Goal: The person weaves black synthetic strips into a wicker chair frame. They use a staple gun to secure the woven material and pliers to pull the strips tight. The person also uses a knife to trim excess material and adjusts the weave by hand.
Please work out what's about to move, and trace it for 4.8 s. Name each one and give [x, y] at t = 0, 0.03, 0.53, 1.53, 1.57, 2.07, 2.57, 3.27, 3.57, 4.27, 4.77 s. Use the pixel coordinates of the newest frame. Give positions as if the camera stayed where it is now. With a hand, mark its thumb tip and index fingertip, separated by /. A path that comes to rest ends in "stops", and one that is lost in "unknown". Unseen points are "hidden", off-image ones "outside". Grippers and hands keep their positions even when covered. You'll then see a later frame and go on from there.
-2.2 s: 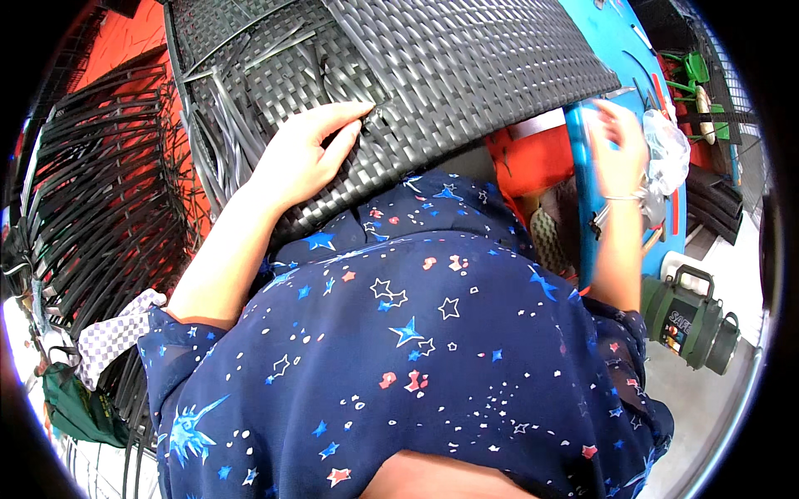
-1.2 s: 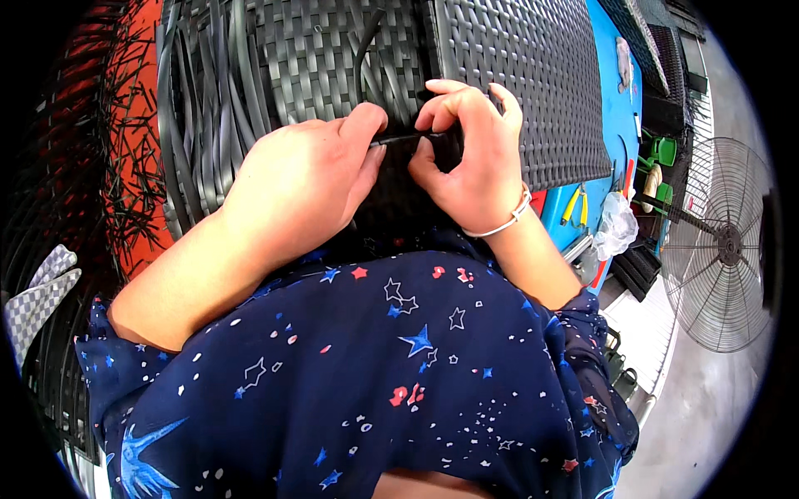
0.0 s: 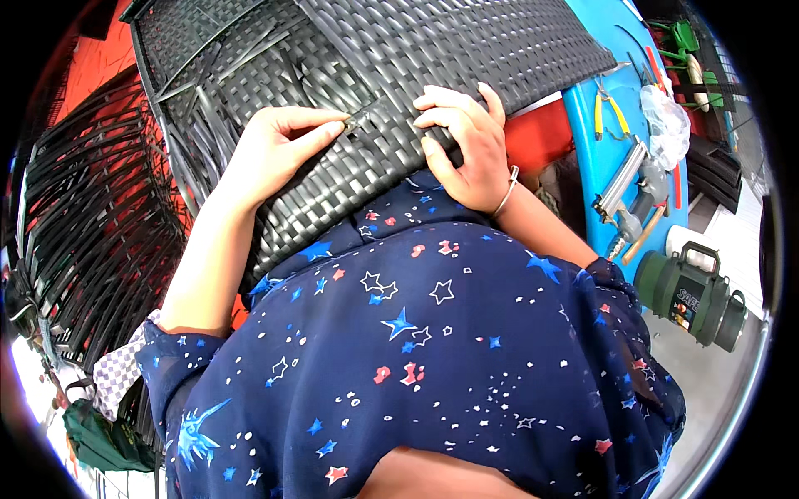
tapered metal weaving knife: [637, 69] [637, 69] hidden hidden hidden [630, 62] [500, 95] [475, 128] [462, 135] [444, 136] [451, 134]
short black wicker strip: [360, 112] [358, 112] [381, 102] [375, 107] [375, 107] [372, 110] [378, 105] [384, 106] [385, 107] [387, 108] [393, 107]
left hand: [337, 130]/[341, 122] [337, 131]/[342, 121] [354, 121]/[360, 109] [369, 132]/[369, 101] [367, 132]/[368, 101] [357, 150]/[355, 114] [365, 142]/[360, 107] [366, 141]/[369, 109] unknown
right hand: [430, 140]/[422, 126] [429, 140]/[422, 126] [440, 134]/[432, 119] [621, 83]/[621, 98] [619, 78]/[620, 96] [635, 66]/[630, 69] [568, 105]/[558, 106] [539, 133]/[537, 141] [503, 146]/[507, 143] [471, 157]/[481, 152] [482, 159]/[487, 156]

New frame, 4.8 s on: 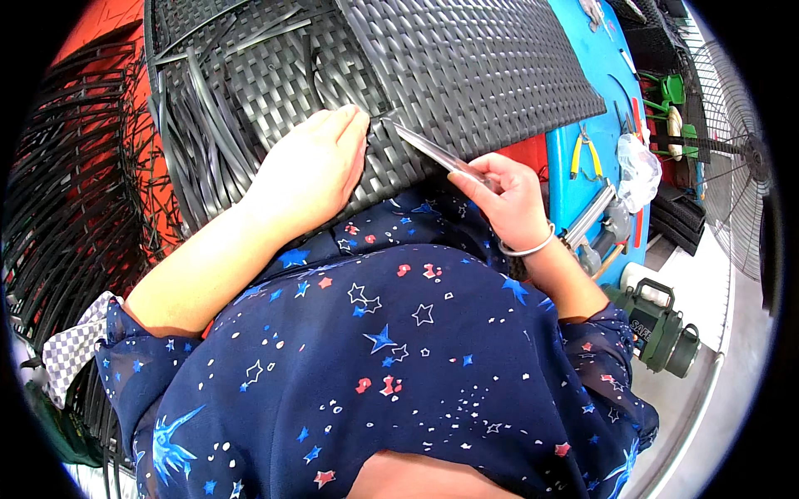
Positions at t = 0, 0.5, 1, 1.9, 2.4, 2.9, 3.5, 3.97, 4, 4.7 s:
tapered metal weaving knife: [444, 157] [489, 161] [468, 138] [486, 114] [485, 147] [479, 134] [481, 137] [476, 132] stops
short black wicker strip: [380, 116] [376, 119] [361, 118] [385, 113] [355, 116] [359, 110] [378, 107] [383, 87] stops
left hand: [358, 148]/[364, 114] [354, 149]/[360, 118] [341, 139]/[345, 104] [374, 120]/[379, 120] [339, 118]/[338, 131] [347, 124]/[305, 131] [370, 101]/[362, 113] [381, 77]/[368, 97] [381, 75]/[369, 97] [383, 91]/[374, 98]
right hand: [454, 178]/[459, 177] [504, 175]/[521, 165] [482, 171]/[492, 165] [485, 146]/[490, 148] [466, 160]/[469, 175] [461, 158]/[462, 163] stops

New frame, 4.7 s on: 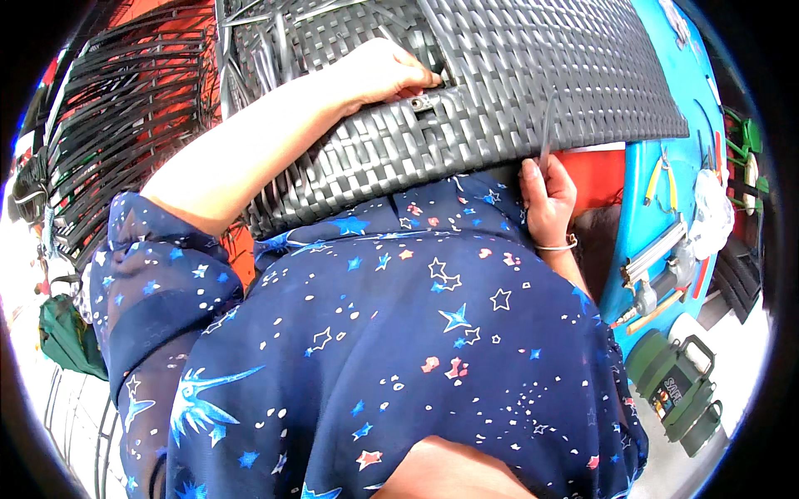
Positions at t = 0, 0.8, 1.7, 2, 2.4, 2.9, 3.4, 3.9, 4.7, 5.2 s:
long black wicker strip: hidden hidden hidden hidden hidden hidden [294, 104] [290, 121] [309, 129] [260, 79]
left hand: [440, 80]/[431, 86] [329, 157]/[323, 118] [309, 175]/[301, 134] [313, 181]/[297, 149] [307, 189]/[295, 166] [294, 190]/[291, 167] [310, 125]/[287, 117] [277, 100]/[298, 104] [322, 54]/[306, 74] [293, 94]/[267, 117]
right hand: [528, 164]/[527, 172] [680, 177]/[690, 175] [333, 115]/[302, 108] [331, 120]/[297, 117] [309, 129]/[293, 129] [325, 125]/[298, 120] [290, 76]/[273, 62] [345, 133]/[348, 120] [310, 153]/[338, 125] [304, 157]/[333, 130]

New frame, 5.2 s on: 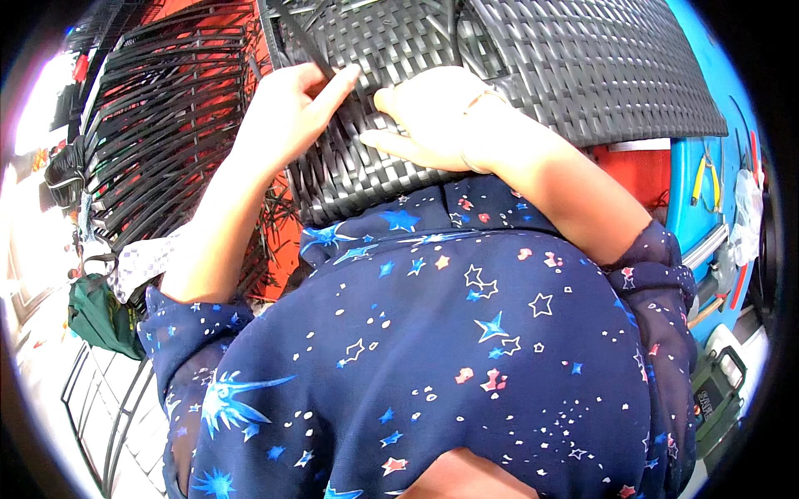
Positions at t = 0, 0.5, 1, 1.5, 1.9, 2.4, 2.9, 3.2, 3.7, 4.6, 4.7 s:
yellow-handled snips: [707, 176] [707, 176] [707, 176] [707, 176] [707, 176] [707, 176] [707, 176] [699, 169] [709, 173] [364, 152] [366, 152]
long black wicker strip: [317, 57] [292, 67] [317, 69] [354, 104] [320, 98] [272, 92] [266, 127] [272, 158] [244, 176] [263, 242] [263, 242]
left hand: [356, 74]/[323, 97] [340, 86]/[317, 107] [334, 88]/[326, 77] [340, 25]/[334, 43] [320, 53]/[338, 64] [307, 127]/[309, 121] [316, 138]/[323, 137] [320, 157]/[325, 153] [331, 168]/[328, 170] [324, 188]/[320, 186] [324, 189]/[321, 187]
right hand: [372, 139]/[397, 113] [372, 140]/[398, 112] [373, 155]/[396, 105] [380, 174]/[394, 105] [377, 214]/[368, 139] [392, 207]/[354, 144] [710, 141]/[714, 147] [684, 167]/[705, 176] [700, 166]/[719, 173] [473, 154]/[414, 96] [471, 157]/[414, 101]

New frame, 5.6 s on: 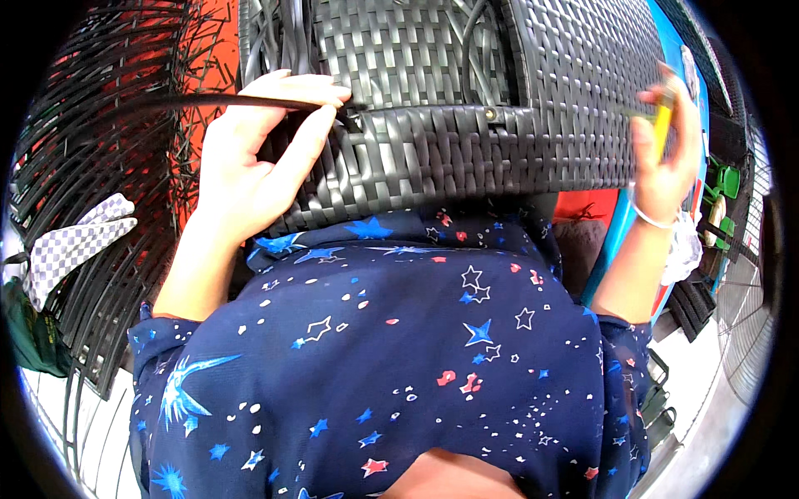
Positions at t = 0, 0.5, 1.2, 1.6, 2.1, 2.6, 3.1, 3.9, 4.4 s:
yellow-handled snips: [662, 122] [655, 206] hidden hidden hidden hidden hidden [670, 238] [670, 238]
long black wicker strip: [225, 100] [274, 114] [352, 143] [367, 151] [360, 143] [358, 137] [332, 134] [335, 143] [337, 148]
long black wicker strip: [337, 49] [337, 49] [360, 61] [361, 93] [355, 96] [349, 92] [327, 82] [335, 94] [328, 101]
left hand: [313, 116]/[324, 103] [316, 100]/[301, 94] [319, 160]/[320, 137] [324, 169]/[333, 144] [312, 160]/[332, 134] [295, 164]/[330, 125] [278, 158]/[303, 126] [307, 171]/[319, 134] [293, 183]/[314, 145]
right hand: [630, 114]/[662, 82] [669, 185]/[686, 196] [366, 36]/[358, 26] [363, 75]/[390, 86] [350, 115]/[348, 119] [355, 101]/[349, 111] [317, 105]/[321, 111] [313, 107]/[314, 115] [309, 114]/[315, 124]

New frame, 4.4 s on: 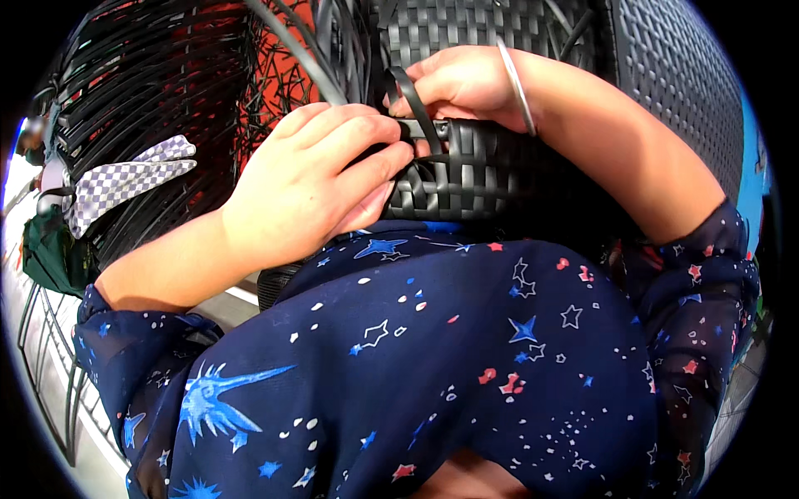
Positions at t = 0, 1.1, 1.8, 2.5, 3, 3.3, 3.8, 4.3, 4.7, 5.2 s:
long black wicker strip: [427, 158] [407, 173] [408, 167] [411, 164] hidden hidden hidden hidden hidden hidden
long black wicker strip: [415, 102] [389, 122] [386, 123] [404, 114] [394, 132] [380, 124] [379, 148] [377, 139] [379, 143] [393, 117]
left hand: [375, 189]/[406, 154] [348, 201]/[382, 169] [364, 167]/[392, 146] [382, 158]/[412, 149] [379, 163]/[383, 152] [367, 168]/[388, 164] [370, 164]/[389, 156] [373, 162]/[386, 158] [376, 163]/[387, 161] [370, 165]/[386, 153]
right hand: [391, 112]/[394, 122] [377, 126]/[368, 122] [366, 116]/[350, 121] [357, 76]/[341, 91] [370, 113]/[356, 115] [343, 98]/[326, 104] unknown

